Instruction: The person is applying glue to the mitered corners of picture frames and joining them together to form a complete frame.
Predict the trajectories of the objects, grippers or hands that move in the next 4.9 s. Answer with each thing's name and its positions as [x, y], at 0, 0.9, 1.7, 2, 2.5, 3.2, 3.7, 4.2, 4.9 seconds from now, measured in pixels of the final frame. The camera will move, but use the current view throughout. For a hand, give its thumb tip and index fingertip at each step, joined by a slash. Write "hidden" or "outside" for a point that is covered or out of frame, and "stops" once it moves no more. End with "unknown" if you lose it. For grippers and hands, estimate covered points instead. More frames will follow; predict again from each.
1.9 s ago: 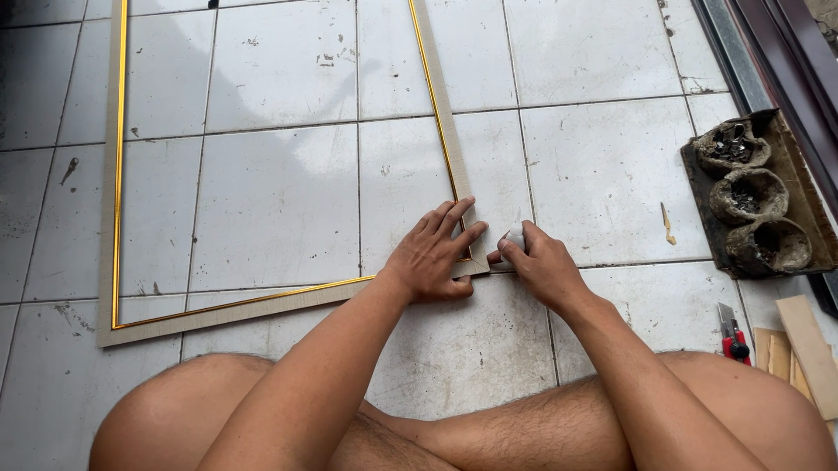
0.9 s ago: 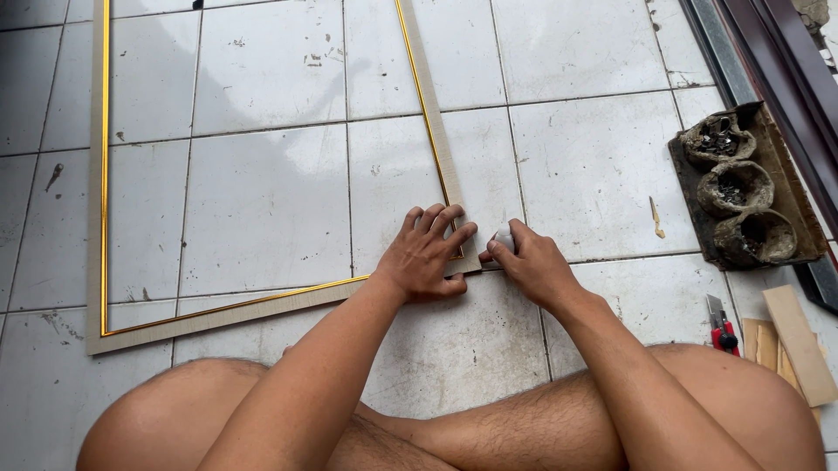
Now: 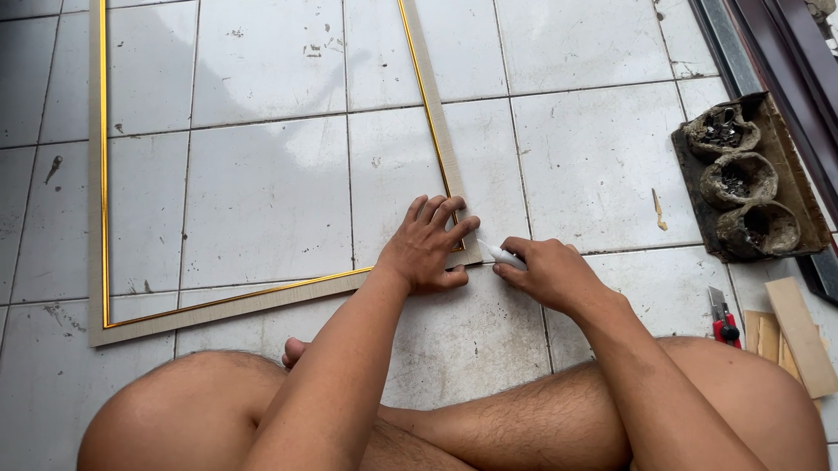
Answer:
small white glue bottle: [507, 258] [501, 260] [501, 260] [500, 259] [500, 258] [560, 205] [560, 205] [560, 205] [537, 221]
right hand: [498, 266]/[504, 261] [496, 267]/[499, 261] [492, 266]/[496, 264] [492, 265]/[494, 261] [492, 266]/[495, 262] [559, 226]/[586, 205] [469, 251]/[503, 232] [492, 268]/[506, 228] [523, 229]/[521, 216]

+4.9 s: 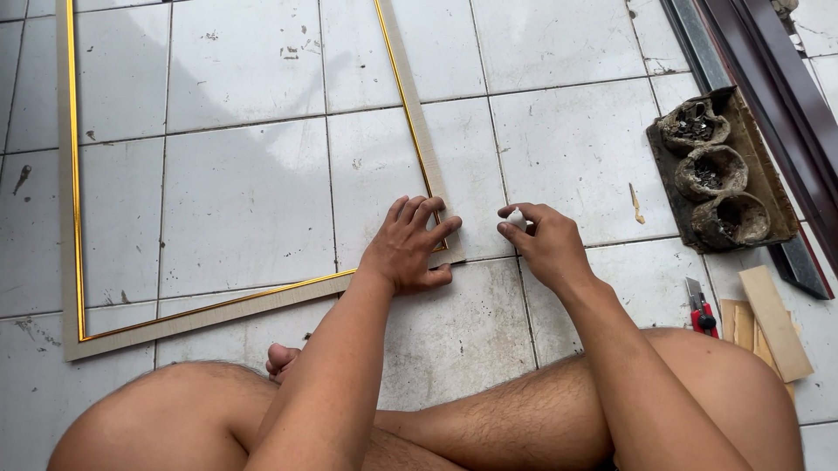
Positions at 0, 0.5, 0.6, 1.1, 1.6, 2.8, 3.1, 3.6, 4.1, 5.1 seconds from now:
picture frame with gold trim: [245, 152] [246, 155] [246, 156] [246, 156] [246, 157] [243, 157] [245, 155] [249, 152] [254, 149] [226, 145]
small white glue bottle: [517, 218] [493, 263] [494, 263] [492, 265] [491, 264] [555, 208] stops
left hand: [446, 272]/[455, 225] [445, 271]/[456, 223] [445, 272]/[455, 224] [445, 272]/[454, 224] [445, 272]/[456, 224] [446, 271]/[455, 224] [445, 272]/[457, 227] [447, 270]/[460, 237] [477, 259]/[474, 257] [410, 340]/[396, 282]
right hand: [504, 227]/[503, 214] [491, 277]/[493, 264] [494, 276]/[497, 264] [493, 277]/[497, 266] [492, 276]/[495, 266] [547, 218]/[585, 186] [475, 238]/[480, 253] [518, 209]/[509, 230] [502, 229]/[496, 237] [461, 295]/[454, 258]

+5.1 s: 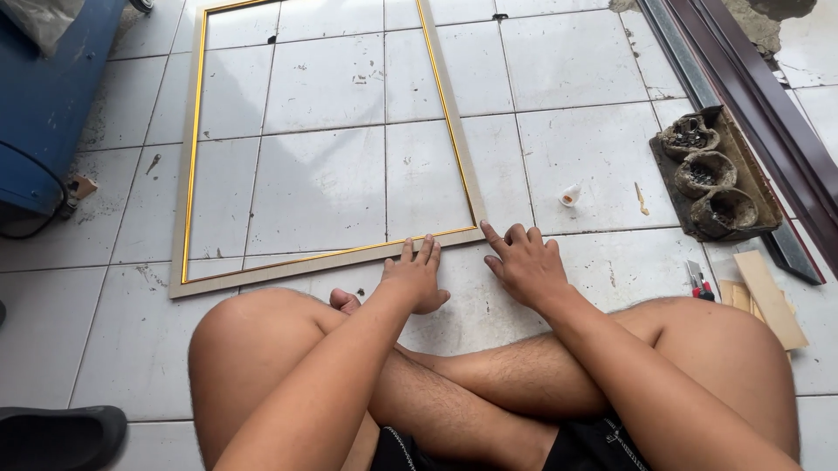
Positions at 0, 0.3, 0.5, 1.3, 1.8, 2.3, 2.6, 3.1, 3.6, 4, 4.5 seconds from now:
picture frame with gold trim: [322, 128] [329, 126] [336, 125] [337, 119] [399, 73] outside outside outside [393, 89] [401, 83] [403, 85]
small white glue bottle: [570, 198] [570, 198] [570, 198] [575, 192] [632, 159] outside outside [511, 143] [522, 257] [522, 247] [518, 247]
left hand: [446, 293]/[436, 249] [447, 293]/[437, 248] [452, 284]/[442, 250] [476, 165]/[446, 149] [548, 73]/[509, 52] outside outside outside [402, 206]/[375, 208] [412, 215]/[392, 193] [475, 254]/[512, 219]
right hand: [490, 254]/[485, 227] [506, 250]/[531, 234] [574, 220]/[578, 228] [566, 193]/[568, 186] [619, 157]/[618, 150] outside outside [486, 151]/[485, 139] [514, 268]/[517, 259] [514, 254]/[519, 246] [511, 254]/[515, 246]

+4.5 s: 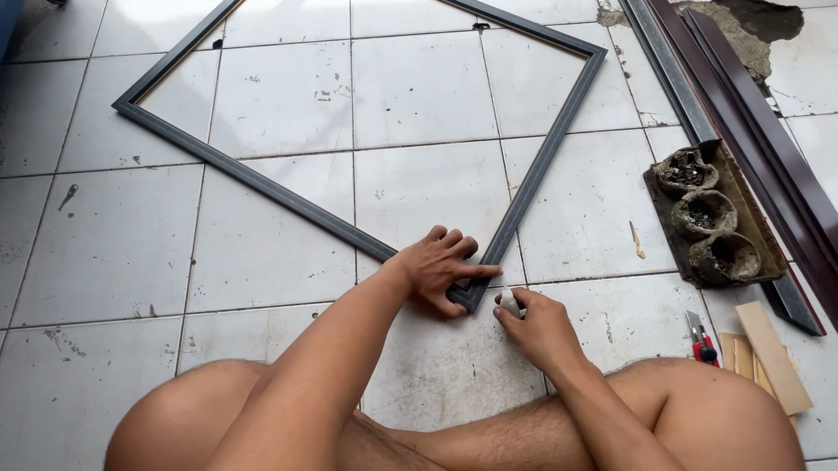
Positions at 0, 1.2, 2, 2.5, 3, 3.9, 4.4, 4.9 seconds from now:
picture frame with gold trim: [373, 115] [354, 131] [352, 131] [354, 131] [360, 118] [367, 116] [367, 117] [361, 122]
small white glue bottle: [508, 302] [494, 309] [496, 313] [504, 312] [544, 272] [545, 268] stops
left hand: [459, 309]/[499, 267] [466, 307]/[497, 269] [466, 308]/[495, 269] [466, 306]/[495, 268] [486, 293]/[461, 256] [483, 271]/[455, 277] [481, 285]/[455, 280] [478, 280]/[481, 234]
right hand: [500, 313]/[504, 299] [484, 310]/[491, 314] [486, 315]/[495, 323] [496, 314]/[502, 322] [531, 268]/[524, 270] [533, 261]/[525, 263] stops

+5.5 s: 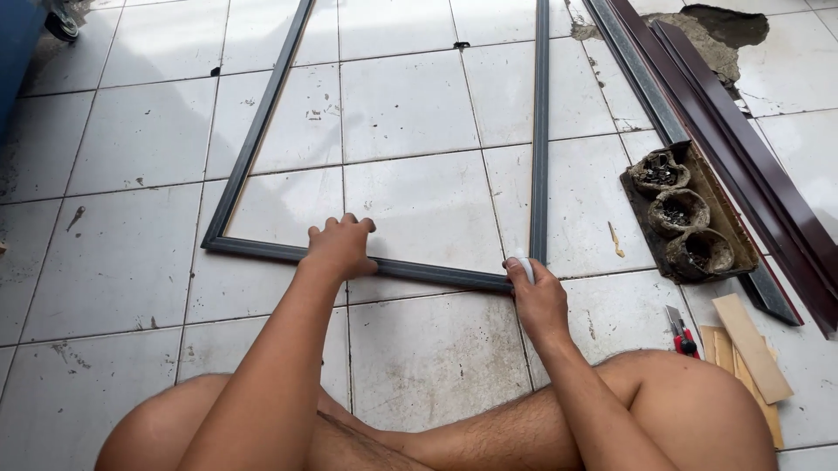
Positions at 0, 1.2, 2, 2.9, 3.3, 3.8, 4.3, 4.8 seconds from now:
picture frame with gold trim: [393, 118] [382, 132] [377, 135] stops
small white glue bottle: [524, 267] [499, 277] [491, 297] [491, 298] [490, 298] [491, 300] [538, 263] [538, 264]
left hand: [378, 270]/[368, 233] [458, 299]/[449, 261] [461, 301]/[495, 259] stops
right hand: [513, 260]/[506, 264] [494, 282]/[501, 279] [486, 306]/[495, 303] [481, 302]/[494, 303] [483, 302]/[494, 303] [484, 305]/[496, 306] [534, 270]/[542, 260] [536, 280]/[551, 279]

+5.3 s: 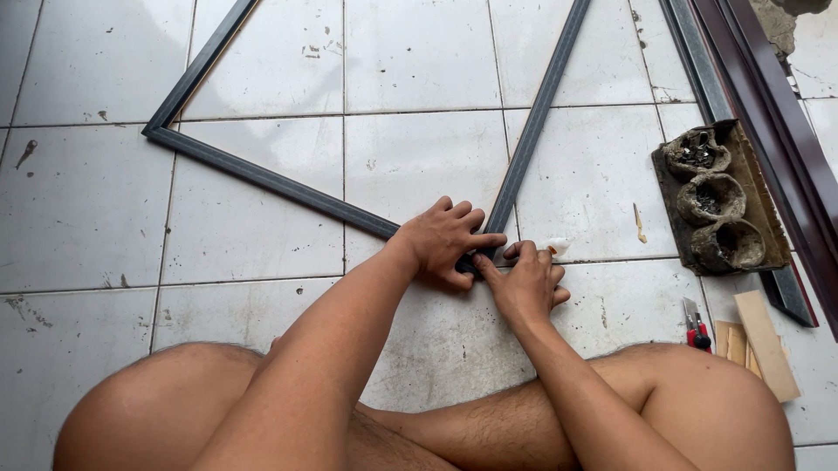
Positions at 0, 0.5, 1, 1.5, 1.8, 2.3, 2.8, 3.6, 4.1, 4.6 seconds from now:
picture frame with gold trim: [385, 84] [390, 83] [386, 74] [390, 63] [403, 46] [368, 70] [345, 57] [341, 65] stops
small white glue bottle: [557, 247] [557, 247] [557, 247] [560, 242] [568, 228] [565, 233] [521, 260] [504, 260] [505, 261] [508, 267]
left hand: [469, 280]/[507, 240] [471, 283]/[506, 243] [470, 305]/[458, 294] [481, 213]/[480, 170] [400, 220]/[422, 184] [415, 260]/[431, 220] [450, 250]/[449, 234] stops
right hand: [476, 254]/[509, 257] [494, 277]/[523, 274] [633, 199]/[605, 252] [549, 242]/[548, 232] [558, 225]/[553, 218] [553, 233]/[548, 231] [513, 271]/[518, 268] [497, 268]/[503, 270] [496, 268]/[504, 272] [498, 272]/[508, 279]

